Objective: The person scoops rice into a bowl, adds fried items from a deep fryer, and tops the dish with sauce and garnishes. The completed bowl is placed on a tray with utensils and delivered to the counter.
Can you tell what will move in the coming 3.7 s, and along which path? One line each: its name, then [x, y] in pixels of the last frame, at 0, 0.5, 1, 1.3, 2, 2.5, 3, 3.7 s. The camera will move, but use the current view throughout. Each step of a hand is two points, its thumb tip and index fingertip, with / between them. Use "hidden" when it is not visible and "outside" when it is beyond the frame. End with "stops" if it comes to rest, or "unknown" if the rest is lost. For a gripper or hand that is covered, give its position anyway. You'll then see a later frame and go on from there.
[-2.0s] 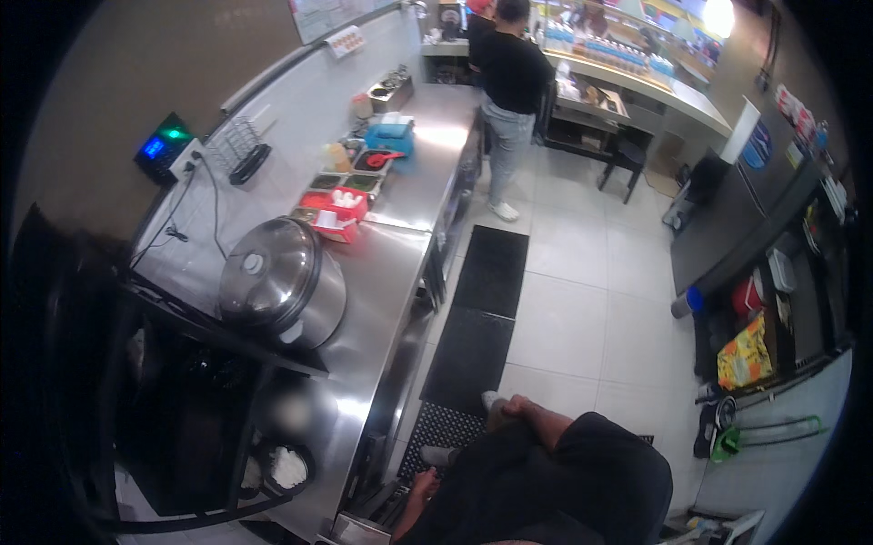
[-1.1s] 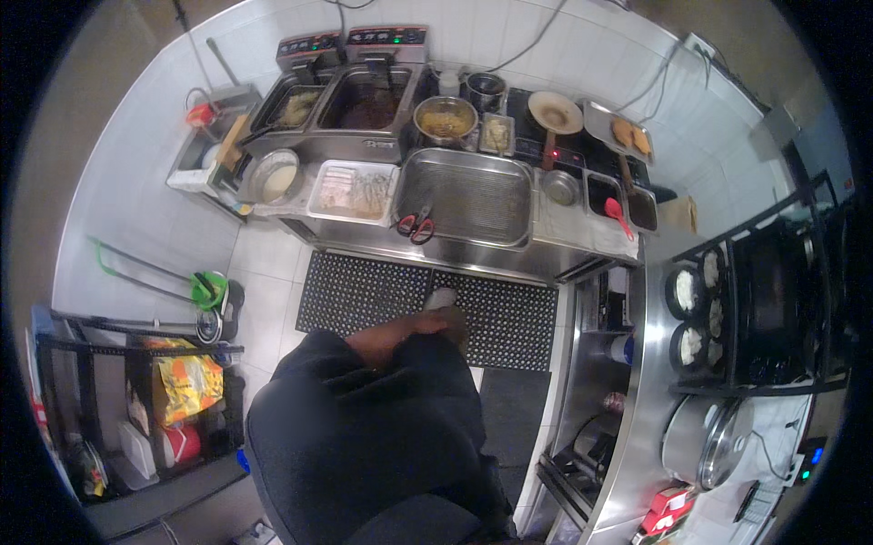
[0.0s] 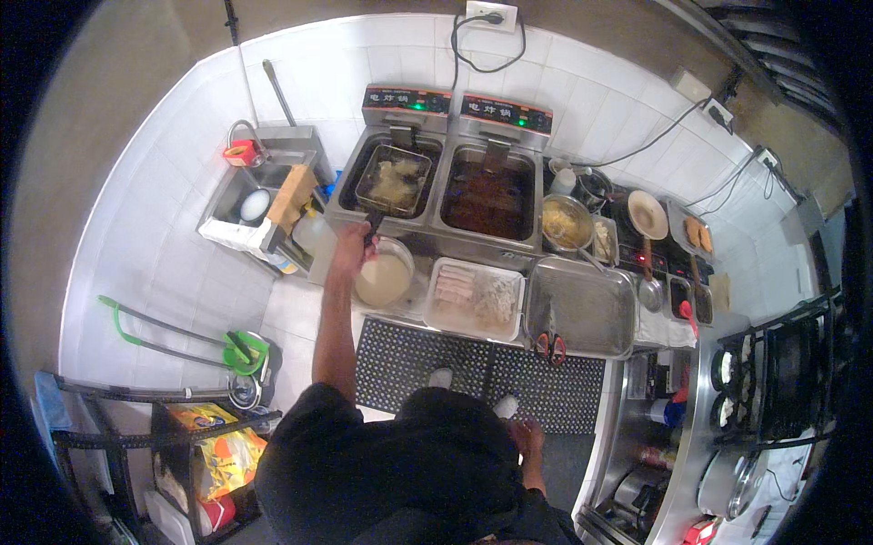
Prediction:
wire fry basket with black handle: [394, 183] [382, 177] [388, 188] [394, 188] [385, 177] [383, 166] [387, 172] [401, 147]
left hand: [364, 223]/[372, 230] [359, 238]/[366, 244] [347, 241]/[355, 246] [349, 220]/[357, 222] [335, 204]/[338, 208] [324, 191]/[336, 194] [332, 197]/[340, 204] [343, 181]/[346, 186]

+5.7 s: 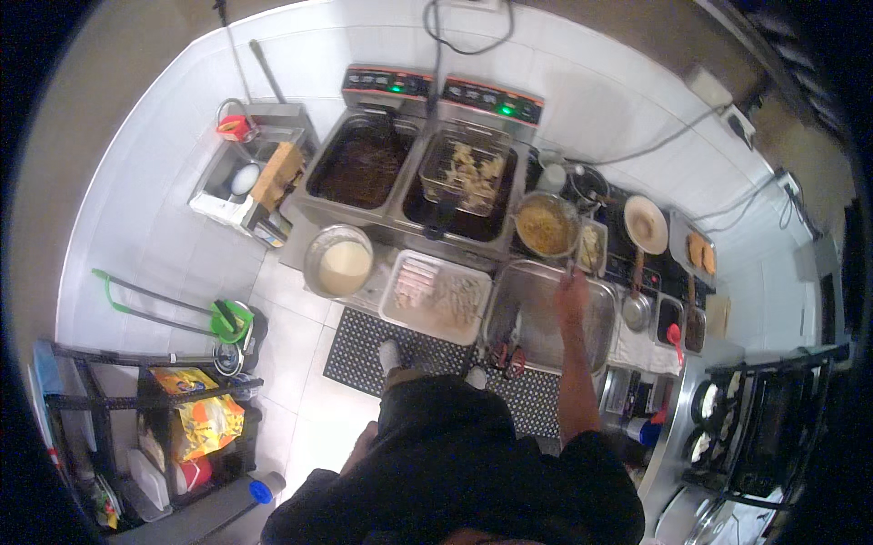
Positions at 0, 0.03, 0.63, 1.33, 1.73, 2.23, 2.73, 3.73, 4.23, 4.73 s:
long-handled metal skimmer: [569, 262] [572, 253] [387, 124] [324, 183] [364, 112] [556, 239] [516, 241] hidden hidden hidden
black microwave door: [771, 433] [771, 433] [771, 433] [771, 433] [771, 433] [771, 433] [771, 433] [774, 440] [776, 465] [802, 420]
left hand: [386, 428]/[381, 428] [383, 420]/[380, 420] [309, 335]/[313, 343] [316, 360]/[321, 366] [311, 347]/[314, 353] [337, 358]/[338, 363] [465, 399]/[460, 389] [772, 469]/[792, 445] [774, 460]/[781, 443] [781, 392]/[779, 381]
right hand: [562, 277]/[571, 266] [564, 268]/[574, 256] [427, 134]/[429, 127] [339, 182]/[355, 188] [407, 124]/[415, 135] [562, 244]/[562, 249] [572, 397]/[558, 398] [486, 425]/[482, 424] [533, 492]/[526, 487] [735, 455]/[734, 449]

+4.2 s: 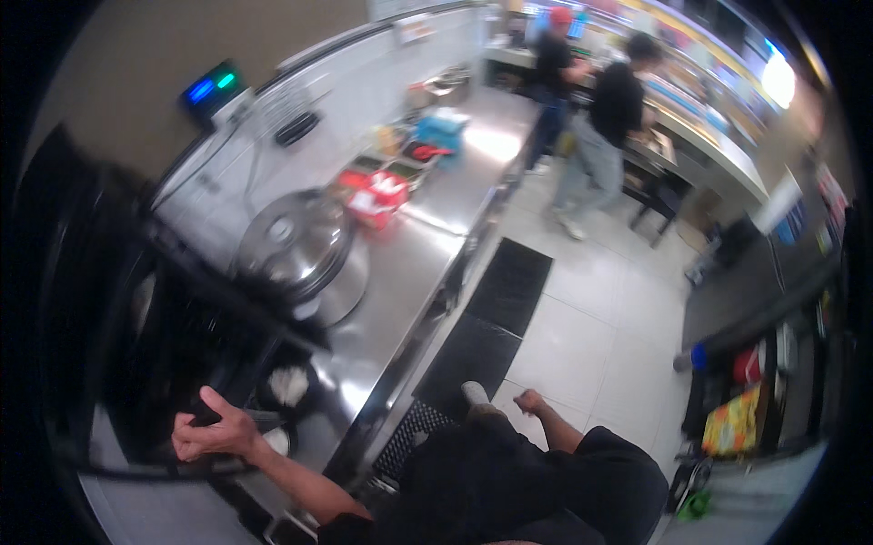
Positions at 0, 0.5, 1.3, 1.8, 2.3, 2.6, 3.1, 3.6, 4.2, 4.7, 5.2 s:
black microwave door: [205, 402] [214, 520] [228, 510] [155, 407] [164, 429] [188, 372] stops
black bowl of rice: hidden hidden [334, 424] [405, 282] [397, 271] stops
white rice paddle: [363, 202] [363, 202] [363, 202] [363, 202] [375, 195] [377, 198] [385, 190] [384, 188] [393, 196] [401, 231] [398, 238]
left hand: [201, 382]/[188, 411] outside outside [189, 345]/[160, 348] [210, 373]/[202, 390] [249, 402]/[250, 406] [356, 393]/[362, 394] [239, 350]/[237, 363] [370, 318]/[374, 329] [406, 298]/[399, 300] [406, 294]/[400, 295]
right hand: [511, 400]/[516, 407] [274, 406]/[268, 394] [353, 394]/[351, 398] [435, 280]/[435, 285] [384, 209]/[392, 209] [383, 213]/[389, 211] [409, 213]/[404, 207] [413, 213]/[405, 205] [419, 225]/[414, 218] [431, 251]/[428, 251] [420, 252]/[414, 254]

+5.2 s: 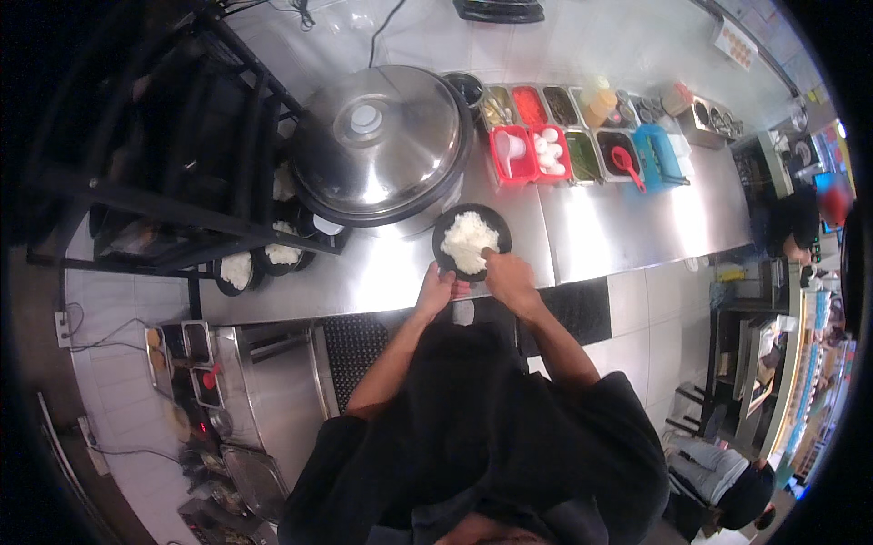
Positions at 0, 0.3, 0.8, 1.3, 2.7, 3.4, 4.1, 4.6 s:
black bowl of rice: [471, 243] [471, 241] [470, 240] [472, 240] [472, 242] [385, 354] [351, 528] outside
white rice paddle: [471, 249] [472, 250] [479, 234] [484, 227] [532, 180] [504, 215] hidden hidden
left hand: [452, 271]/[450, 263] [452, 271]/[441, 259] [453, 271]/[441, 259] [456, 272]/[438, 260] [458, 271]/[451, 262] [390, 384]/[378, 367] [371, 537]/[366, 530] outside
right hand: [495, 263]/[490, 255] [498, 266]/[493, 259] [506, 253]/[503, 244] [513, 249]/[510, 242] [545, 210]/[547, 203] [516, 212]/[526, 195] [303, 500]/[299, 493] outside

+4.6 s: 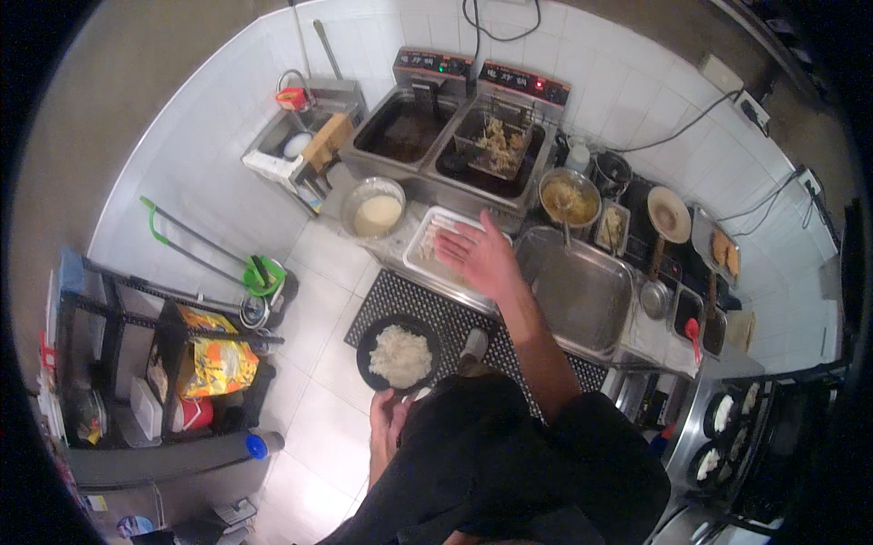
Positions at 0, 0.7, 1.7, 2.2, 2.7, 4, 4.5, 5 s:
wire fry basket with black handle: [494, 142] [509, 122] [528, 125] [533, 98] [514, 101] [513, 86] [532, 69] [512, 136]
black bowl of rice: [398, 354] [376, 242] [432, 158] [481, 130] [490, 129] [495, 133] [486, 134] [401, 189]
left hand: [390, 392]/[393, 373] [351, 276]/[363, 256] [412, 173]/[417, 175] [470, 137]/[465, 149] [477, 135]/[473, 148] [471, 145]/[477, 150] [463, 150]/[470, 153] [366, 201]/[383, 197]
right hand: [487, 213]/[452, 227] [505, 184]/[472, 194] [510, 187]/[490, 198] [505, 184]/[519, 192] [508, 191]/[525, 194] [521, 178]/[539, 176] [516, 169]/[521, 170] [506, 147]/[492, 142]

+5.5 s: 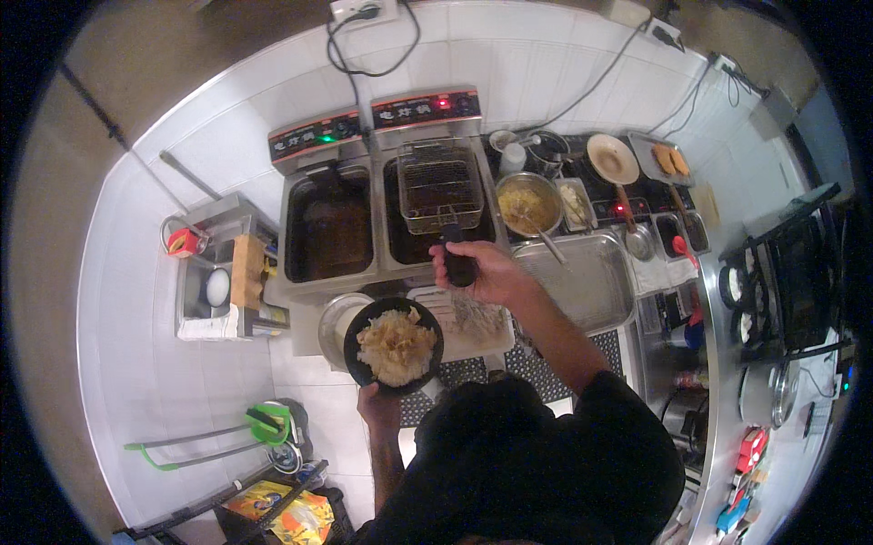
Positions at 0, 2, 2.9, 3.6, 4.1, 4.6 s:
long-handled metal skimmer: [543, 237] [555, 225] [604, 260] [620, 249] [599, 226] hidden
black bowl of rice: [393, 346] [506, 316] [549, 256] [550, 254] [545, 270] [539, 332]
left hand: [375, 385]/[376, 361] [486, 352]/[487, 332] [528, 276]/[533, 273] [526, 277]/[531, 270] [522, 296]/[526, 287] [517, 368]/[515, 347]
right hand: [452, 239]/[437, 249] [570, 240]/[568, 246] [631, 293]/[629, 282] [645, 291]/[645, 276] [632, 261]/[629, 254] [621, 290]/[613, 283]

